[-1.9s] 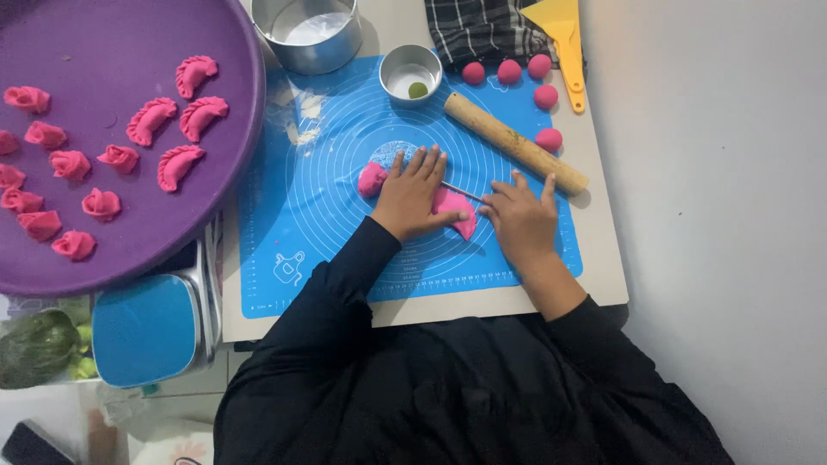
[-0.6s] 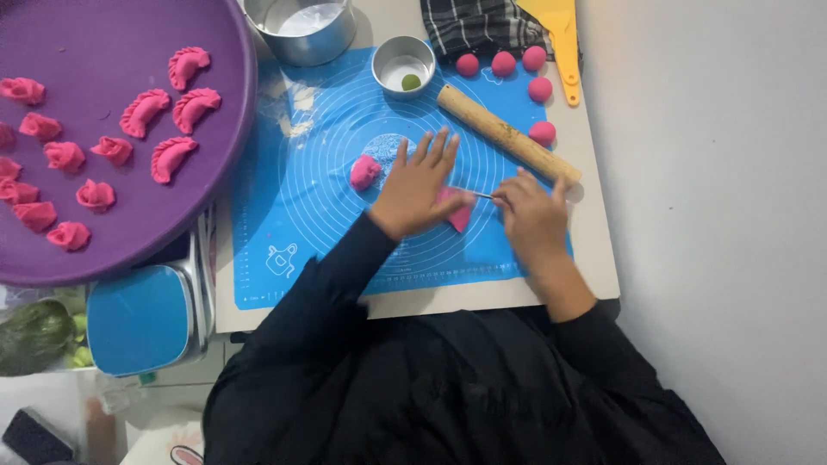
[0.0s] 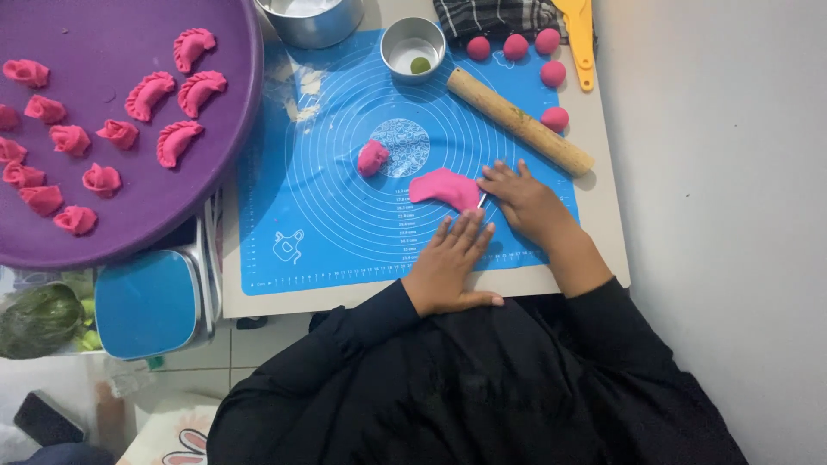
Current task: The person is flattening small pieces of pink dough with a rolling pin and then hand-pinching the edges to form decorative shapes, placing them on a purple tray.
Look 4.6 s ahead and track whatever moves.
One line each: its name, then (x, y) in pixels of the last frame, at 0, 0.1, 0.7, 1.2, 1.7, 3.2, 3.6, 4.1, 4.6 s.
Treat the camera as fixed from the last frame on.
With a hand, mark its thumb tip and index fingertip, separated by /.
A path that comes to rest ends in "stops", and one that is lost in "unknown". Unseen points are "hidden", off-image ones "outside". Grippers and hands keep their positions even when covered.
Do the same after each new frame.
pink crescent dumpling: (446, 189) (446, 189) (446, 189) (427, 185) (440, 116) (426, 157) stops
thin metal rod: (485, 198) (490, 197) (520, 92) (531, 80) stops
left hand: (501, 306)/(494, 224) (502, 309)/(500, 230) (366, 190)/(381, 173) (358, 146)/(369, 137) (403, 134)/(412, 116) (412, 147)/(429, 134) (411, 148)/(427, 132) (403, 140)/(431, 132) (405, 147)/(427, 137)
right hand: (494, 195)/(478, 184) (496, 199)/(484, 189) (552, 105)/(553, 87) (439, 202)/(440, 185) (434, 106)/(435, 95) (414, 118)/(412, 125) (416, 112)/(420, 125) (418, 114)/(422, 124) (415, 116)/(415, 119)

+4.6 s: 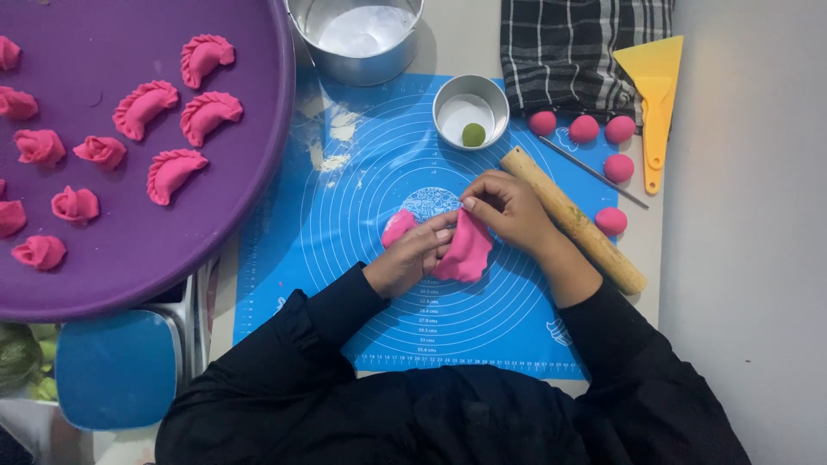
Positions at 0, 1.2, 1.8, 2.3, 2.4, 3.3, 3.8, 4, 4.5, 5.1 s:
pink crescent dumpling: (467, 248) (469, 239) (466, 234) (467, 231) (468, 231) (464, 227) (471, 232) stops
left hand: (445, 234)/(467, 214) (438, 232)/(465, 213) (434, 230)/(460, 205) (429, 229)/(462, 201) (427, 227)/(462, 202) (429, 233)/(456, 192) (442, 236)/(464, 206) (439, 232)/(463, 207) (428, 228)/(459, 201) (454, 232)/(458, 204)
right hand: (463, 201)/(462, 202) (469, 194)/(467, 195) (467, 197)/(472, 188) (468, 196)/(467, 194) (468, 194)/(467, 195) (469, 193)/(466, 195) (465, 196)/(465, 197) (464, 197)/(467, 196) (466, 198)/(463, 186) (461, 204)/(462, 203)

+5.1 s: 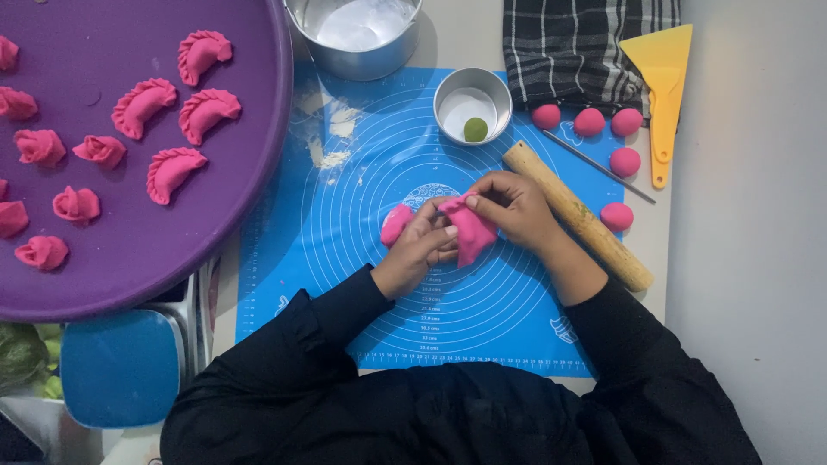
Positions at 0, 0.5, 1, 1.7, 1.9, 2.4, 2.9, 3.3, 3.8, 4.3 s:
pink crescent dumpling: (470, 231) (466, 234) (463, 232) (461, 236) (460, 234) (454, 226) (460, 226) (464, 226) (458, 220) (463, 225)
left hand: (455, 229)/(460, 200) (448, 212)/(455, 219) (444, 213)/(453, 212) (450, 218)/(448, 220) (448, 215)/(448, 217) (445, 213)/(446, 207) (454, 219)/(452, 203) (450, 213)/(459, 209) (448, 211)/(459, 200) (458, 218)/(463, 204)
right hand: (462, 201)/(463, 200) (457, 202)/(456, 198) (457, 207)/(457, 203) stops

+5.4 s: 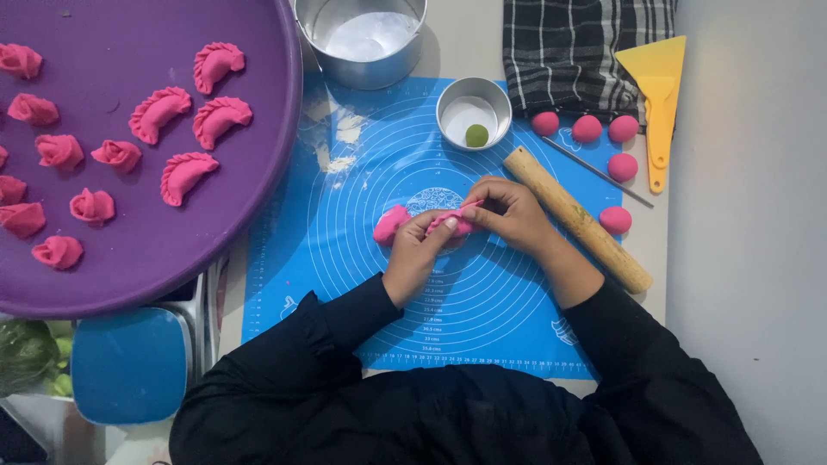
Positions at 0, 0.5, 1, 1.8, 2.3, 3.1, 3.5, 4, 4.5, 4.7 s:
pink crescent dumpling: (457, 222) (468, 226) (457, 221) (459, 240) (459, 238) (453, 241) stops
left hand: (455, 220)/(462, 210) (454, 220)/(460, 224) (449, 215)/(459, 209) (460, 222)/(466, 232) (460, 223)/(468, 232) (452, 222)/(465, 228) (458, 221)/(462, 234) (454, 219)/(461, 227) (460, 216)/(467, 233) (458, 219)/(464, 236)
right hand: (460, 213)/(462, 209) (470, 197)/(462, 210) (461, 210)/(458, 207) (458, 215)/(459, 214) (463, 201)/(452, 197) (460, 211)/(456, 205) (457, 216)/(457, 216) (462, 206)/(454, 209) (456, 216)/(456, 218) (456, 214)/(454, 217)

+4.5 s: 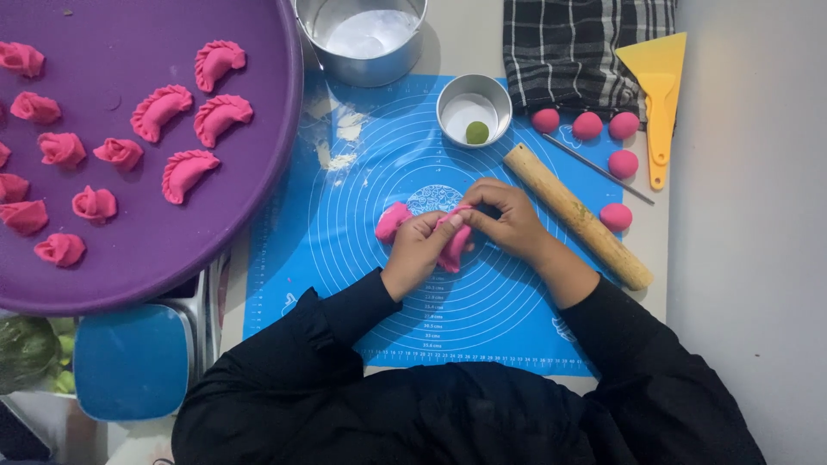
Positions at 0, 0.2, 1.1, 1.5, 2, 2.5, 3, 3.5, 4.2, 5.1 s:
pink crescent dumpling: (454, 242) (454, 240) (453, 238) (453, 241) (455, 239) (454, 238) (453, 238) (454, 237) (453, 230) (103, 61)
left hand: (461, 213)/(468, 230) (459, 215)/(465, 233) (456, 211)/(471, 220) (460, 217)/(459, 233) (454, 213)/(465, 230) (456, 211)/(470, 214) (451, 214)/(462, 221) (453, 210)/(467, 216) (451, 221)/(462, 202) (130, 67)/(93, 26)
right hand: (456, 213)/(457, 215) (456, 210)/(454, 214) (455, 213)/(452, 194) (456, 220)/(456, 218) (455, 213)/(452, 212) (454, 207)/(450, 208) (455, 212)/(456, 212) (460, 205)/(456, 205) (459, 220)/(472, 205) (492, 182)/(478, 172)

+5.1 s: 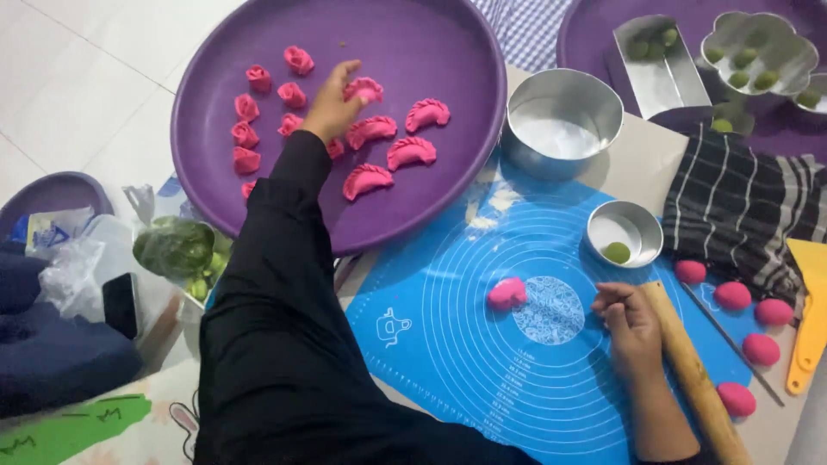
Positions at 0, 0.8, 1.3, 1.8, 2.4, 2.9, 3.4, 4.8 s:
pink crescent dumpling: (364, 90) (354, 105) stops
irregular pink dough lump: (507, 294) (507, 294) (521, 295) (520, 298) (507, 281) hidden hidden (487, 253)
pink dough ball: (690, 270) (690, 270) (690, 270) (690, 270) (690, 270) (690, 270) (688, 270) (539, 311)
left hand: (366, 96)/(360, 63) (394, 98)/(392, 60) (524, 302)/(521, 286) (527, 289)/(517, 287) (530, 275)/(507, 275) (515, 255)/(516, 247) (520, 259)/(520, 253) (553, 322)/(549, 310)
right hand: (615, 302)/(601, 287) (601, 297)/(590, 285) (586, 295)/(581, 288) (587, 299)/(579, 295) (671, 295)/(687, 272) (655, 287)/(661, 267) (657, 285)/(663, 270) (531, 341)/(538, 340)

